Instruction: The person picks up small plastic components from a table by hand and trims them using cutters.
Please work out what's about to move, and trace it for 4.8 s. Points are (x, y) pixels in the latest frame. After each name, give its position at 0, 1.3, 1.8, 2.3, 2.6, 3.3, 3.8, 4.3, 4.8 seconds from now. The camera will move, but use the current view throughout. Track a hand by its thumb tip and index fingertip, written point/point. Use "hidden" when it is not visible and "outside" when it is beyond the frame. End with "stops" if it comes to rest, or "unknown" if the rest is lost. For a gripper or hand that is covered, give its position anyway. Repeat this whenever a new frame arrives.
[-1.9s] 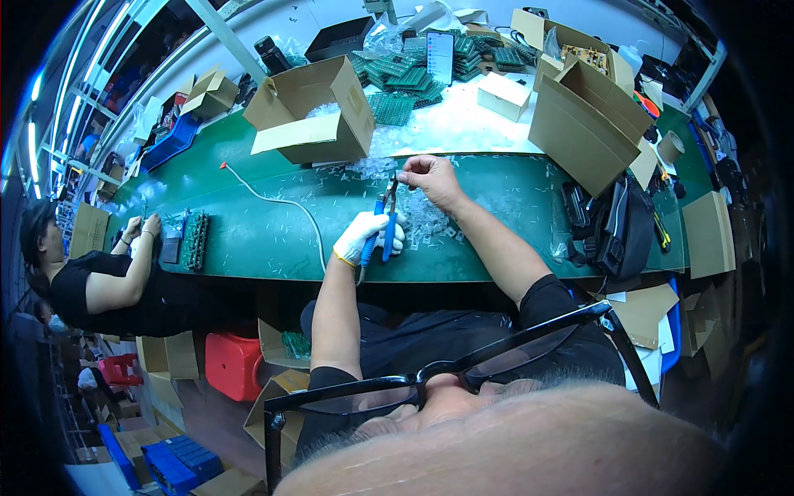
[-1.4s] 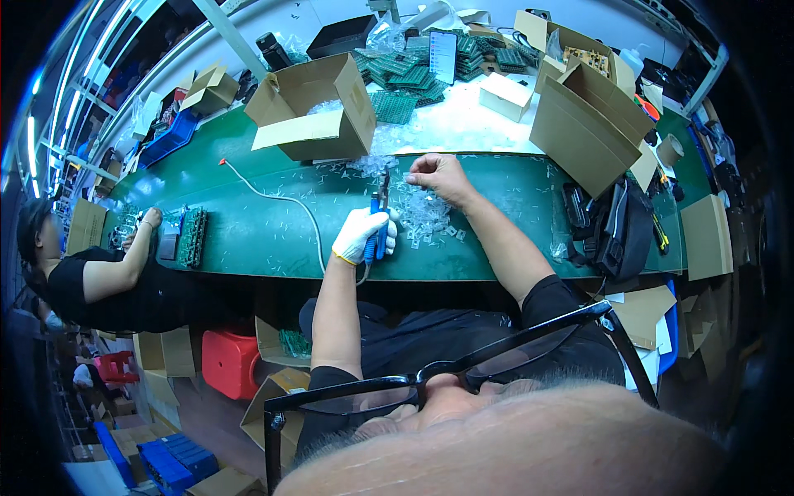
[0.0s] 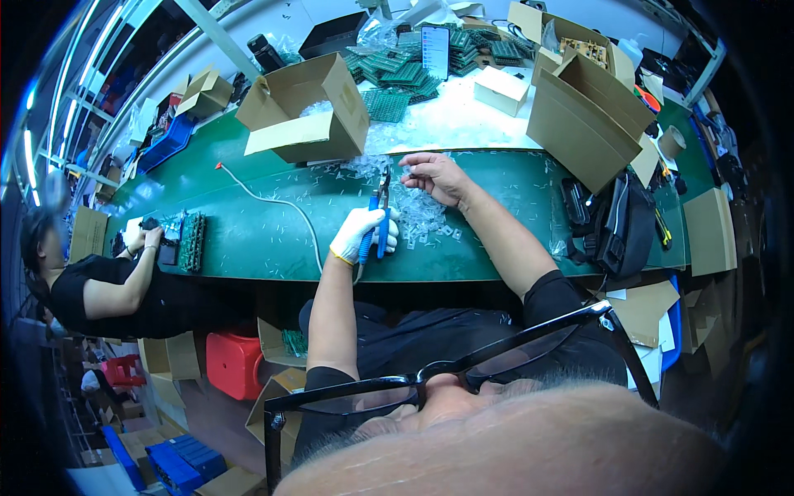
left hand: (383, 210)/(397, 215) (389, 218)/(394, 220) (367, 209)/(382, 208) (371, 203)/(389, 203) (369, 208)/(386, 209) (386, 212)/(398, 215) (391, 218)/(396, 222) (371, 208)/(385, 208) (371, 206)/(387, 205)

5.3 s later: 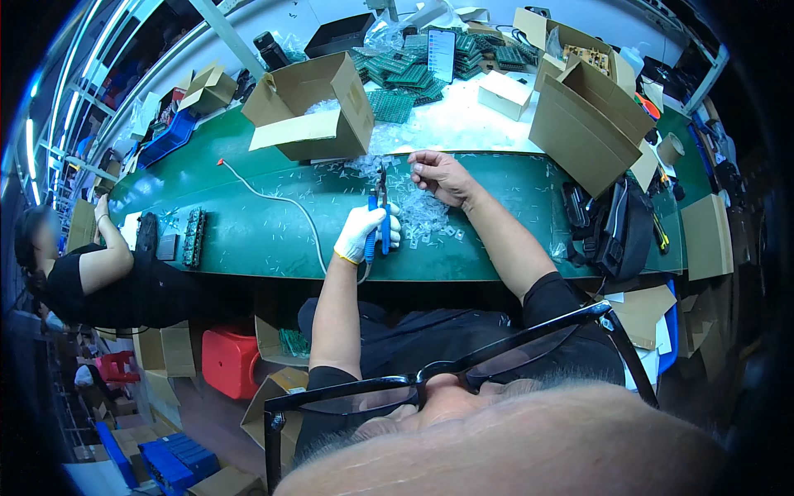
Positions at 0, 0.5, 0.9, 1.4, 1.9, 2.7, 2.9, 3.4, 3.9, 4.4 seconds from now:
blue-handled cutters: (378, 212) (385, 214) (388, 214) (373, 211) (373, 207) (386, 212) (385, 212) (383, 215) (362, 206) (364, 205)
left hand: (382, 209)/(395, 210) (391, 212)/(402, 214) (393, 213)/(404, 215) (377, 209)/(391, 210) (373, 204)/(389, 203) (389, 210)/(403, 213) (391, 210)/(402, 213) (393, 215)/(399, 219) (358, 203)/(385, 200) (361, 203)/(386, 202)
right hand: (415, 167)/(409, 162) (409, 170)/(404, 152) (409, 171)/(410, 149) (409, 173)/(408, 154) (399, 161)/(392, 150) (405, 163)/(402, 158) (403, 166)/(401, 162) (404, 172)/(403, 169) (402, 171)/(399, 163) (401, 157)/(395, 149)

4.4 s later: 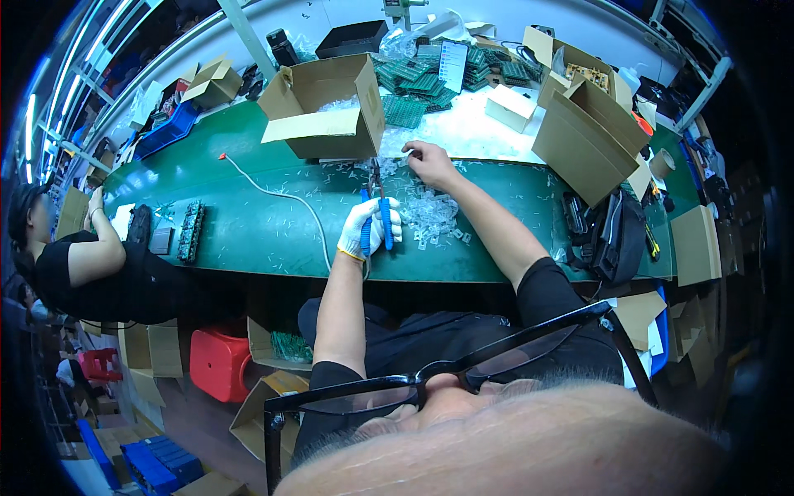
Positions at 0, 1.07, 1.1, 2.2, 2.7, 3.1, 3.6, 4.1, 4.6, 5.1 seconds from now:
blue-handled cutters: (375, 205) (395, 214) (393, 215) (379, 203) (396, 214) (395, 215) (394, 215) (391, 214) (369, 202) (367, 202)
left hand: (373, 202)/(396, 203) (399, 211)/(410, 216) (401, 213)/(410, 217) (381, 200)/(399, 203) (400, 208)/(411, 218) (400, 206)/(410, 217) (399, 209)/(410, 216) (401, 215)/(406, 217) (357, 196)/(391, 197) (356, 194)/(390, 197)
right hand: (410, 161)/(404, 153) (409, 176)/(409, 170) (409, 176)/(410, 170) (411, 161)/(407, 153) (417, 169)/(420, 150) (415, 173)/(420, 148) (414, 172)/(422, 150) (415, 172)/(422, 150) (415, 174)/(413, 164) (419, 161)/(417, 158)

